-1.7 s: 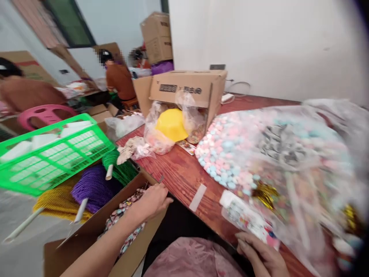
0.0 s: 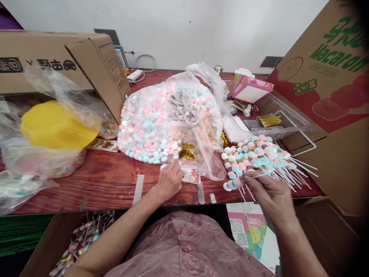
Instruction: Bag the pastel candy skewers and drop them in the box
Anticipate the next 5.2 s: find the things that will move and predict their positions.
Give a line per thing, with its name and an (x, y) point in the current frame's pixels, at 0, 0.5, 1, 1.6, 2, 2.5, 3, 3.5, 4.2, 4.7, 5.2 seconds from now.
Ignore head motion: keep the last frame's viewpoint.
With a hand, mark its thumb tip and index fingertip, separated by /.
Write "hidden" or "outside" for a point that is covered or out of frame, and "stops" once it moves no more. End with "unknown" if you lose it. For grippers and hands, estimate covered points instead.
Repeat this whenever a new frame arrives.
pastel candy skewer: (234, 184) (235, 184) (224, 173) (210, 172) (206, 173) (196, 176) (198, 184) (198, 187) (198, 193) (190, 195) (193, 187)
printed clear candy bag: (186, 174) (187, 176) (185, 175) (183, 174) (183, 173) (185, 174) (185, 191) (186, 193) (184, 208) (179, 209) (179, 196)
left hand: (177, 175)/(180, 178) (179, 173)/(181, 178) (179, 175)/(177, 181) (181, 175)/(175, 178) (183, 175)/(178, 179) (184, 178)/(180, 179) (200, 204)/(200, 192) (203, 205)/(200, 189) (208, 220)/(202, 205) (205, 213)/(199, 201) (189, 222)/(193, 187)
right hand: (250, 179)/(246, 177) (246, 185)/(243, 184) (253, 173)/(257, 170) (237, 171)/(241, 170) (230, 172)/(233, 171) (219, 171)/(220, 169) (222, 172)/(222, 171) (221, 177)/(221, 178) (215, 176)/(216, 179) (206, 179)/(209, 186) (216, 175)/(215, 176)

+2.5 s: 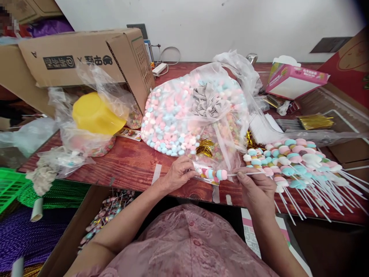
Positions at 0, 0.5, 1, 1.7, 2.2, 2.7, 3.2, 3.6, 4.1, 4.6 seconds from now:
pastel candy skewer: (213, 174) (215, 182) (215, 185) (215, 191) (205, 191) (210, 184) (215, 192) (213, 194) (204, 199) (197, 198)
printed clear candy bag: (201, 170) (201, 189) (203, 192) (200, 206) (194, 205) (193, 193) (202, 202) (200, 205) (194, 218) (192, 214)
left hand: (200, 174)/(196, 174) (215, 202)/(215, 190) (218, 203)/(216, 187) (223, 219)/(217, 203) (220, 212)/(213, 199) (202, 217)/(208, 184) (214, 224)/(208, 213) (215, 222)/(206, 212) (219, 222)/(212, 210) (221, 213)/(212, 201)
right hand: (240, 172)/(241, 171) (244, 174)/(244, 173) (242, 178)/(242, 180) (235, 176)/(237, 180) (224, 178)/(227, 186) (237, 176)/(235, 177) (239, 176)/(238, 180) (235, 173)/(234, 178) (220, 174)/(221, 177) (209, 180)/(213, 186)

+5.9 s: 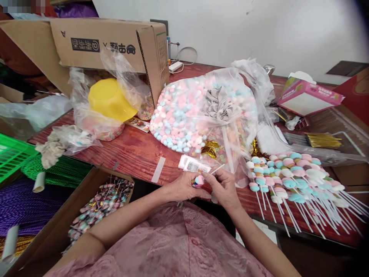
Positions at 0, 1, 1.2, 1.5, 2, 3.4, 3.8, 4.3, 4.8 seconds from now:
pastel candy skewer: (195, 186) (191, 185) (193, 186) (197, 180) (200, 174) (191, 181) (185, 185) (193, 191) (188, 197)
printed clear candy bag: (193, 189) (194, 182) (196, 182) (200, 178) (201, 172) (191, 181) (185, 185) (195, 190) (188, 197)
left hand: (211, 197)/(208, 191) (213, 191)/(213, 185) (213, 187)/(212, 182) (208, 172)/(207, 177) (206, 160)/(205, 167) (206, 167)/(202, 178) (207, 174)/(196, 183) (203, 193)/(193, 197) (208, 193)/(200, 197)
right hand: (206, 171)/(211, 182) (212, 167)/(208, 166) (214, 164)/(213, 170) (212, 165)/(211, 171) (203, 175)/(204, 172) (203, 168)/(202, 167) (216, 173)/(213, 168) (207, 187)/(206, 194) (212, 196)/(202, 188)

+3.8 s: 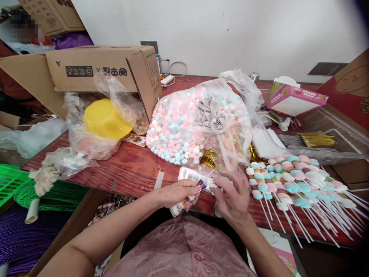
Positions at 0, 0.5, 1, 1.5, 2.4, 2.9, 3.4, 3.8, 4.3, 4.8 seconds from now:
pastel candy skewer: (186, 202) (195, 207) (190, 216) (186, 210) (179, 201) (182, 203) (193, 201) (191, 204) (195, 203) (197, 198)
printed clear candy bag: (186, 202) (196, 206) (190, 216) (186, 210) (179, 201) (182, 203) (193, 201) (191, 204) (195, 203) (197, 198)
gold twist tie: hidden hidden hidden hidden hidden (221, 159) (200, 179) (199, 181) (200, 189) (201, 186)
left hand: (207, 189)/(196, 198) (205, 209)/(195, 214) (210, 209)/(202, 213) (197, 196)/(193, 206) (189, 185)/(187, 193) (193, 186)/(191, 192) (206, 184)/(203, 191) (204, 188)/(199, 196) (204, 194)/(199, 206) (206, 190)/(201, 199)
right hand: (216, 186)/(212, 181) (209, 201)/(209, 208) (214, 212)/(204, 204) (204, 191)/(201, 197) (220, 165)/(217, 169) (224, 161)/(222, 160) (206, 188)/(196, 183) (203, 196)/(194, 186) (207, 202)/(191, 197) (207, 195)/(206, 196)

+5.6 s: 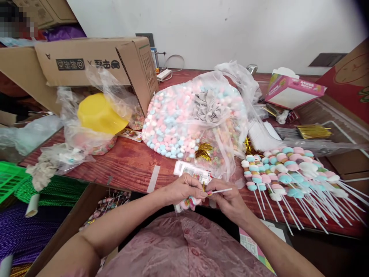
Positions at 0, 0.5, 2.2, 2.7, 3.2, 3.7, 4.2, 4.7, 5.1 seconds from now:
pastel candy skewer: (189, 202) (181, 214) (197, 180) (124, 216) hidden hidden hidden hidden hidden
printed clear candy bag: (189, 202) (181, 214) (198, 179) (128, 215) hidden hidden hidden hidden hidden
gold twist tie: (204, 187) (204, 226) (204, 175) (139, 212) hidden hidden hidden hidden hidden
pastel candy skewer: hidden hidden hidden hidden hidden hidden (275, 168) (255, 194) (257, 199)
printed clear candy bag: (193, 172) (193, 172) (193, 172) (193, 172) (193, 172) (193, 172) (193, 172) (202, 172) (200, 173)
left hand: (211, 196)/(201, 201) (204, 228)/(198, 223) (203, 183)/(205, 185) (122, 215)/(126, 216) (192, 185)/(195, 183) (193, 175)/(194, 180) (195, 175)/(195, 180) (198, 178)/(196, 182) (193, 181)/(197, 182)
right hand: (209, 191)/(207, 198) (208, 222)/(196, 221) (205, 177)/(207, 181) (184, 194)/(183, 190) (204, 196)/(203, 202) (281, 204)/(264, 192) (292, 180)/(284, 174) (273, 194)/(267, 196) (277, 199)/(268, 198)

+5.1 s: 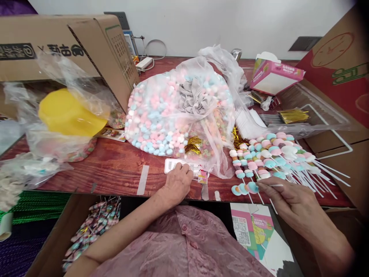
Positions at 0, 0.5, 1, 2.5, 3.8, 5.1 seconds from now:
pastel candy skewer: (245, 189) (243, 189) (230, 171) (200, 183) (198, 201) (198, 195)
printed clear candy bag: (190, 168) (189, 169) (189, 169) (184, 180) (182, 201) (185, 193)
left hand: (184, 177)/(188, 177) (183, 175)/(183, 180) (183, 173)/(179, 174) (189, 185)/(192, 179) (199, 228)/(193, 210) (202, 213)/(200, 195)
right hand: (263, 186)/(255, 187) (262, 190)/(254, 189) (268, 181)/(266, 176) (229, 190)/(225, 188) (226, 208)/(215, 211) (222, 205)/(216, 207)

